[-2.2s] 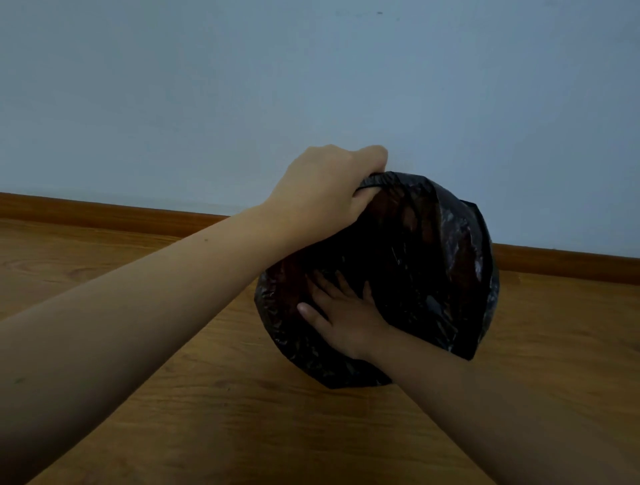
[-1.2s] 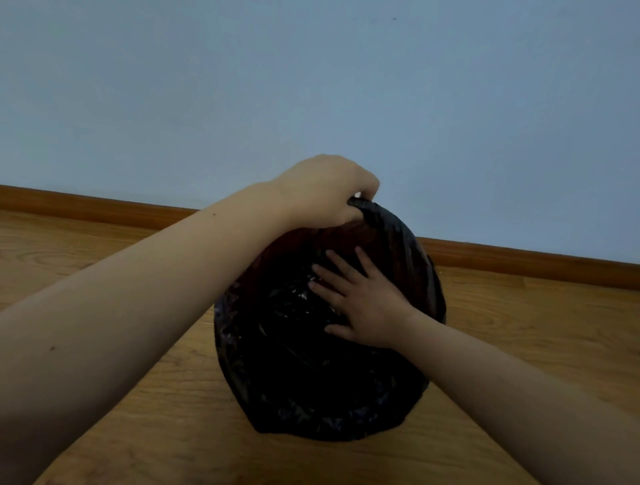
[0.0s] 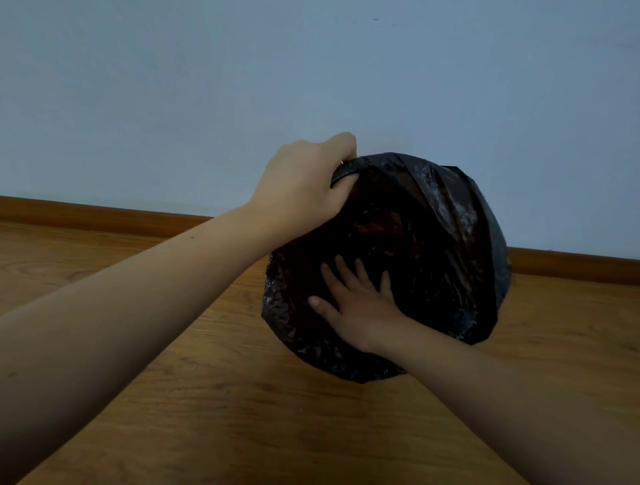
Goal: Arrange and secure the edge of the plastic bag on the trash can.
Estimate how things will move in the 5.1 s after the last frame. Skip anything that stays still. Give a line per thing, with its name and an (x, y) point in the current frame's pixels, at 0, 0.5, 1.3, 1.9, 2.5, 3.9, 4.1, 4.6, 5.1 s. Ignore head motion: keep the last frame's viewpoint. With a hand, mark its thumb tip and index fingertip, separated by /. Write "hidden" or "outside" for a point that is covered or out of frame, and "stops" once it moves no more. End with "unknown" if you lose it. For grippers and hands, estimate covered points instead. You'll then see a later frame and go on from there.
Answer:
black plastic trash bag: (387, 266) (395, 279) (377, 291) (374, 263) (391, 254) (459, 237) (430, 245) (394, 279) (351, 306)
round dark red trash can: (387, 268) (396, 280) (377, 292) (374, 265) (391, 255) (462, 236) (433, 245) (395, 280) (351, 307)
left hand: (357, 167)/(349, 159) (391, 158)/(383, 148) (361, 174)/(358, 171) (370, 148)/(364, 144) (362, 131)/(354, 125) (366, 153)/(355, 157) (356, 143)/(349, 143) (364, 159)/(355, 158) (361, 192)/(353, 185)
right hand: (309, 296)/(322, 260) (318, 290)/(338, 250) (308, 303)/(325, 261) (322, 296)/(336, 255) (309, 277)/(326, 250) (359, 176)/(368, 172) (340, 182)/(347, 179) (325, 302)/(338, 261) (346, 298)/(344, 254)

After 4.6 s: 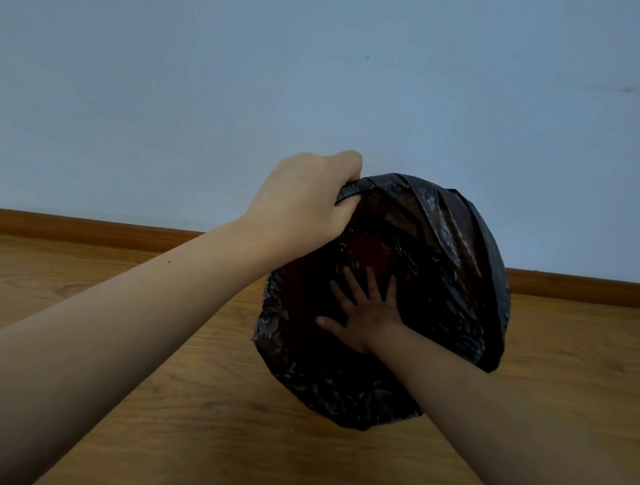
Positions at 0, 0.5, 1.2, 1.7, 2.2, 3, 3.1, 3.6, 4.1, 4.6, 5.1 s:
black plastic trash bag: (384, 298) (342, 324) (346, 301) (334, 305) (321, 341) (333, 371) (333, 371) (332, 378) (331, 371) (328, 370) (326, 377)
round dark red trash can: (384, 300) (342, 326) (346, 303) (334, 307) (321, 343) (333, 373) (333, 373) (332, 379) (331, 373) (328, 372) (326, 379)
left hand: (355, 185)/(347, 183) (353, 215)/(345, 207) (293, 232)/(284, 233) (268, 287)/(277, 261) (295, 231)/(297, 231) (301, 263)/(296, 274) (298, 262)/(296, 264) (326, 281)/(331, 276) (304, 277)/(301, 272) (300, 285)/(278, 266) (319, 274)/(317, 270)
right hand: (317, 320)/(331, 279) (337, 316)/(336, 272) (342, 311)/(330, 278) (373, 262)/(376, 223) (370, 255)/(365, 247) (362, 253)/(364, 257) (365, 248)/(369, 254) (348, 266)/(343, 263) (347, 278)/(357, 277) (346, 275)/(353, 270) (346, 265)/(345, 254)

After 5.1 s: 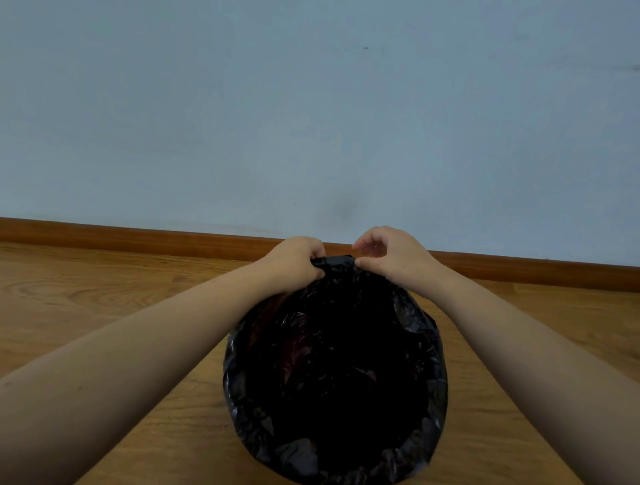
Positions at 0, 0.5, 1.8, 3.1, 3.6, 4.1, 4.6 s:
black plastic trash bag: (336, 373) (344, 380) (325, 370) (336, 367) (333, 371) (330, 376) (340, 385)
round dark red trash can: (336, 375) (344, 382) (325, 372) (336, 369) (333, 373) (330, 378) (340, 387)
left hand: (325, 270)/(323, 266) (331, 279)/(328, 253) (332, 264)/(334, 257) (320, 270)/(310, 259) (339, 272)/(341, 250) (339, 269)/(346, 257) (340, 289)/(340, 274)
right hand: (352, 260)/(350, 249) (348, 282)/(350, 275) (352, 259)/(347, 240) (355, 269)/(355, 260) (357, 256)/(362, 254) (348, 261)/(348, 247) (347, 290)/(349, 277)

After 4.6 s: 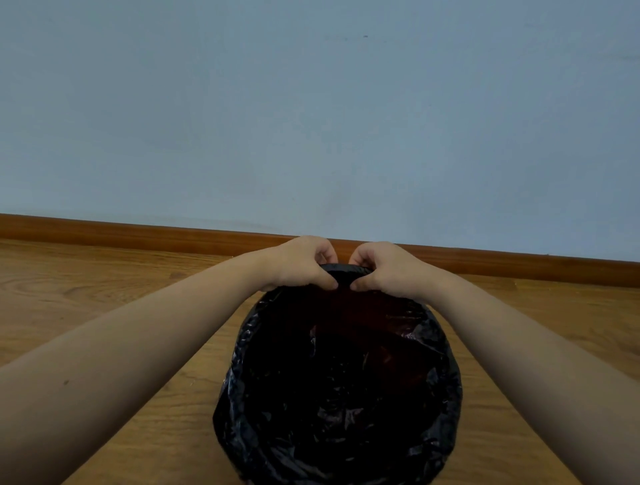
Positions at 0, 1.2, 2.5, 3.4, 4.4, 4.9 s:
black plastic trash bag: (340, 383) (358, 394) (352, 392) (344, 390) (357, 393) (348, 388)
round dark red trash can: (340, 385) (358, 397) (352, 394) (344, 392) (357, 395) (348, 390)
left hand: (340, 286)/(340, 270) (342, 296)/(332, 277) (344, 294)/(343, 279) (347, 287)/(342, 269) (333, 297)/(326, 286) (327, 293)/(325, 279)
right hand: (347, 287)/(349, 273) (351, 300)/(354, 289) (346, 294)/(345, 280) (350, 298)/(350, 285) (351, 297)/(349, 287) (355, 284)/(349, 264)

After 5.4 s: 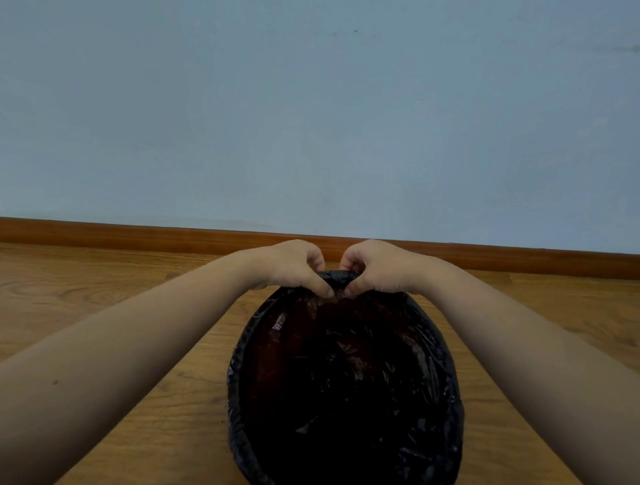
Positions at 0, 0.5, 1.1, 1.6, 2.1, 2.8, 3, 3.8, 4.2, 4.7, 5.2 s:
black plastic trash bag: (346, 388) (349, 382) (343, 383) (338, 382) (332, 384) (329, 389) (329, 390) (334, 385) (334, 387) (338, 386) (331, 383)
round dark red trash can: (346, 390) (349, 384) (343, 385) (338, 384) (332, 386) (329, 391) (329, 392) (334, 387) (334, 389) (338, 388) (331, 385)
left hand: (334, 294)/(326, 279) (325, 292)/(319, 282) (339, 286)/(337, 271) (326, 285)/(323, 275) (343, 286)/(341, 271) (337, 293)/(336, 277) (336, 292)/(332, 280) (326, 288)/(327, 273) (342, 292)/(340, 273) (321, 289)/(319, 279) (335, 283)/(330, 275)
right hand: (340, 296)/(340, 280) (360, 291)/(359, 279) (335, 281)/(337, 276) (349, 272)/(351, 277) (337, 274)/(340, 276) (335, 290)/(339, 284) (339, 280)/(347, 288) (345, 270)/(349, 279) (338, 275)/(344, 283) (346, 278)/(350, 288) (343, 272)/(346, 282)

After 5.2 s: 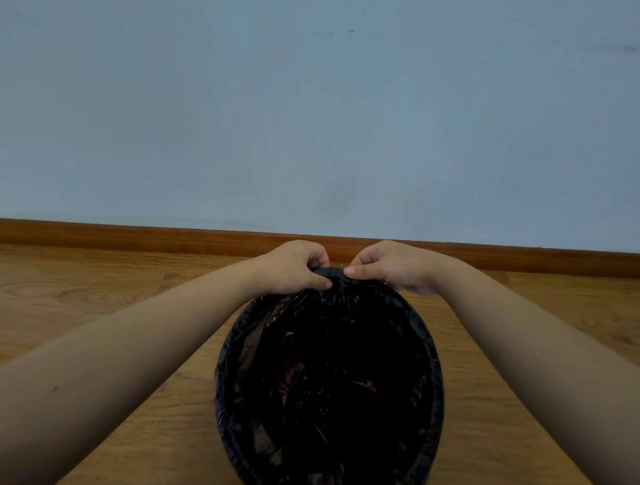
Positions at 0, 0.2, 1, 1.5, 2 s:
black plastic trash bag: (329, 382) (328, 374) (340, 316) (347, 283) (351, 284)
round dark red trash can: (329, 384) (328, 376) (340, 318) (347, 285) (351, 286)
left hand: (333, 283)/(328, 275) (324, 275)/(317, 267) (303, 240)/(290, 237) (295, 224)/(281, 226) (308, 208)/(299, 184)
right hand: (341, 272)/(343, 282) (350, 265)/(351, 274) (375, 240)/(372, 234) (399, 232)/(390, 213) (396, 208)/(395, 189)

